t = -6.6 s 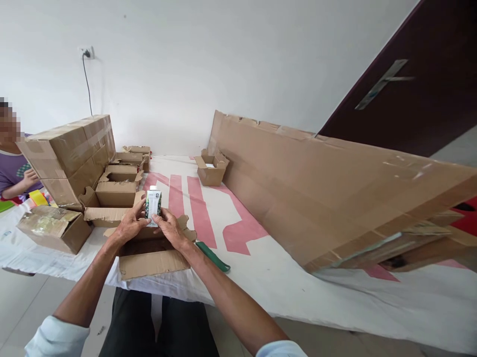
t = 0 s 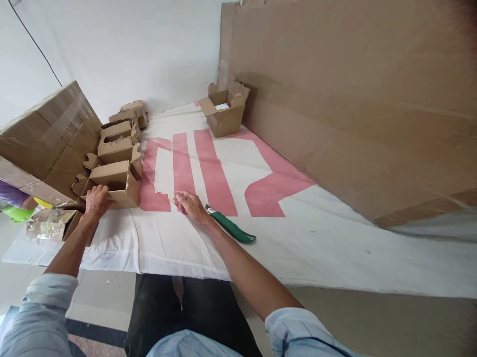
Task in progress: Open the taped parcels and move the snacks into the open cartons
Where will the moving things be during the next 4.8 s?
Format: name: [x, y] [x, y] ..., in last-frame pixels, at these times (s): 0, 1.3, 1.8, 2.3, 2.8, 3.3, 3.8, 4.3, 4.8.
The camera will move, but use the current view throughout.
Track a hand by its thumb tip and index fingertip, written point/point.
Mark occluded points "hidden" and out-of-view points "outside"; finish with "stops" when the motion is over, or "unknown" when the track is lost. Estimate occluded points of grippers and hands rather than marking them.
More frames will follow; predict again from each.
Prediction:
open cardboard carton with notched flaps: [114, 184] [107, 193] stops
green utility knife: [231, 227] [223, 222] [227, 222] [235, 221] [245, 229] [242, 227] [240, 223] stops
small taped cardboard parcel: [60, 225] [60, 225] [60, 225] [60, 225] [60, 225] [60, 225] [70, 231] [107, 245] [156, 239]
left hand: [111, 201]/[109, 196] [119, 214]/[111, 196] [120, 256]/[116, 242] [106, 266]/[103, 255] [74, 266]/[75, 262] [72, 244]/[66, 222] [69, 241]/[81, 211] [127, 251]/[132, 218] [132, 223]/[131, 214]
right hand: [173, 195]/[173, 196] [219, 224]/[220, 215] [231, 230]/[230, 223] [240, 230]/[240, 224] [242, 235]/[246, 228] [241, 234]/[244, 227] [240, 231]/[243, 225] [239, 229]/[241, 222] [240, 227]/[243, 221]

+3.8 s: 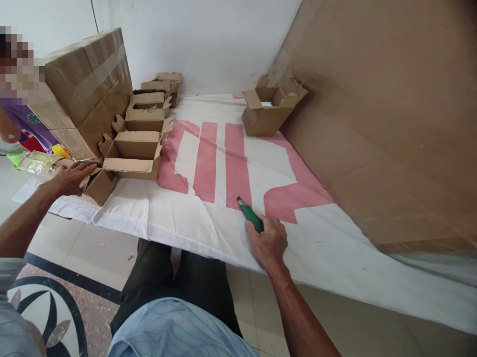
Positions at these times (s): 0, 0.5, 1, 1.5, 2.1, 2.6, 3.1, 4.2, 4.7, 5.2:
green utility knife: [251, 215] [251, 213] [256, 212] [256, 212] [233, 202] [227, 196] [234, 204] [184, 204] [172, 198] [235, 187]
small taped cardboard parcel: [88, 182] [134, 200] [187, 205] [184, 206] [183, 205] [180, 200] [181, 204] [174, 211] [175, 207] [181, 203]
left hand: [81, 193]/[97, 169] [143, 213]/[153, 185] [156, 187]/[156, 180] [151, 198]/[150, 196] [156, 199]/[153, 196] [160, 200]/[158, 189] [157, 208]/[158, 197] [157, 215]/[161, 198] [153, 212]/[158, 195] [155, 207]/[157, 191]
right hand: [249, 222]/[252, 218] [249, 220]/[251, 215] [252, 218]/[254, 214] [254, 218]/[255, 213] [233, 208]/[230, 208] [219, 203]/[223, 199] [223, 213]/[230, 208] [188, 206]/[179, 206] [179, 195]/[184, 199] [242, 185]/[243, 190]

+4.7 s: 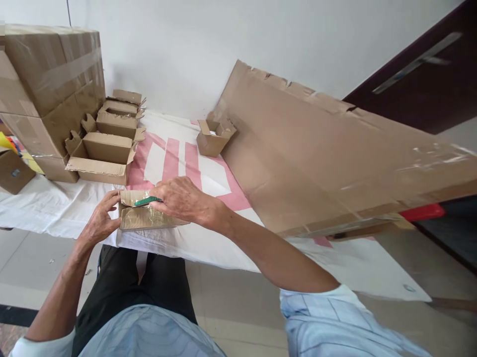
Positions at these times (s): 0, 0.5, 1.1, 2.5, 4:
green utility knife: [149, 201] [197, 194] [213, 205] [216, 188] [211, 234]
left hand: [125, 217]/[131, 200] [128, 211]/[130, 196] [134, 213]/[138, 198] [131, 212]/[135, 190] [129, 206]/[127, 192]
right hand: [154, 199]/[157, 204] [202, 193]/[202, 197] [214, 208]/[208, 210] [216, 189]/[211, 191] [166, 211]/[166, 187]

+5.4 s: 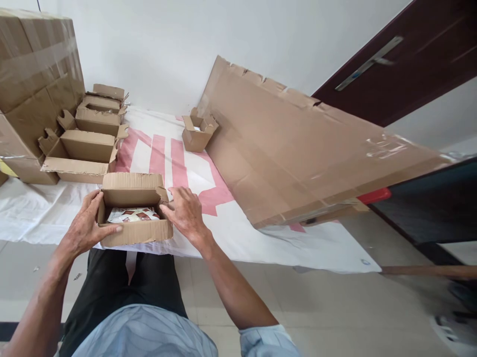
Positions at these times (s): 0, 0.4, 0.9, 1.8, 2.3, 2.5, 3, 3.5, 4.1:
white Super Meal snack pouch: [133, 214] [133, 214] [133, 214] [132, 219] [133, 219] [133, 218] [133, 211] [132, 209] [138, 189]
left hand: [121, 225]/[107, 192] [122, 228]/[107, 193] [123, 233]/[112, 204] [123, 238]/[114, 206] [124, 238]/[115, 206] [124, 237]/[115, 206] [123, 235]/[116, 207] [124, 233]/[115, 201] [121, 223]/[109, 192]
right hand: [165, 203]/[164, 194] [173, 199]/[173, 189] [155, 203]/[151, 208] [153, 220]/[148, 220] [152, 229]/[148, 225] [152, 224]/[146, 223] [150, 205]/[145, 207] [149, 209]/[145, 209] [155, 187]/[166, 194]

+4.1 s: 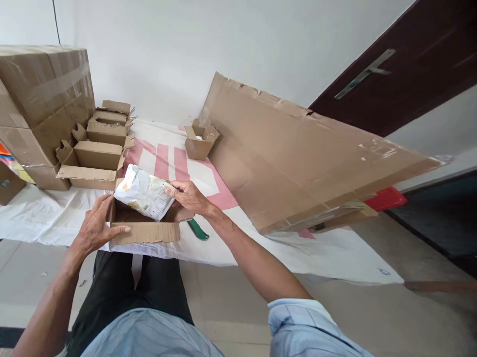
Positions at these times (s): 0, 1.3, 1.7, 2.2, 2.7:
white Super Meal snack pouch: [145, 192] [137, 192] [139, 163] [136, 164] [135, 166]
left hand: [128, 225]/[117, 196] [125, 197]/[119, 181] [131, 181]/[121, 149] [129, 177]/[124, 156] unknown
right hand: [161, 191]/[171, 197] [154, 193]/[151, 189] [152, 170]/[152, 165] [147, 167]/[149, 167] [144, 167]/[148, 168]

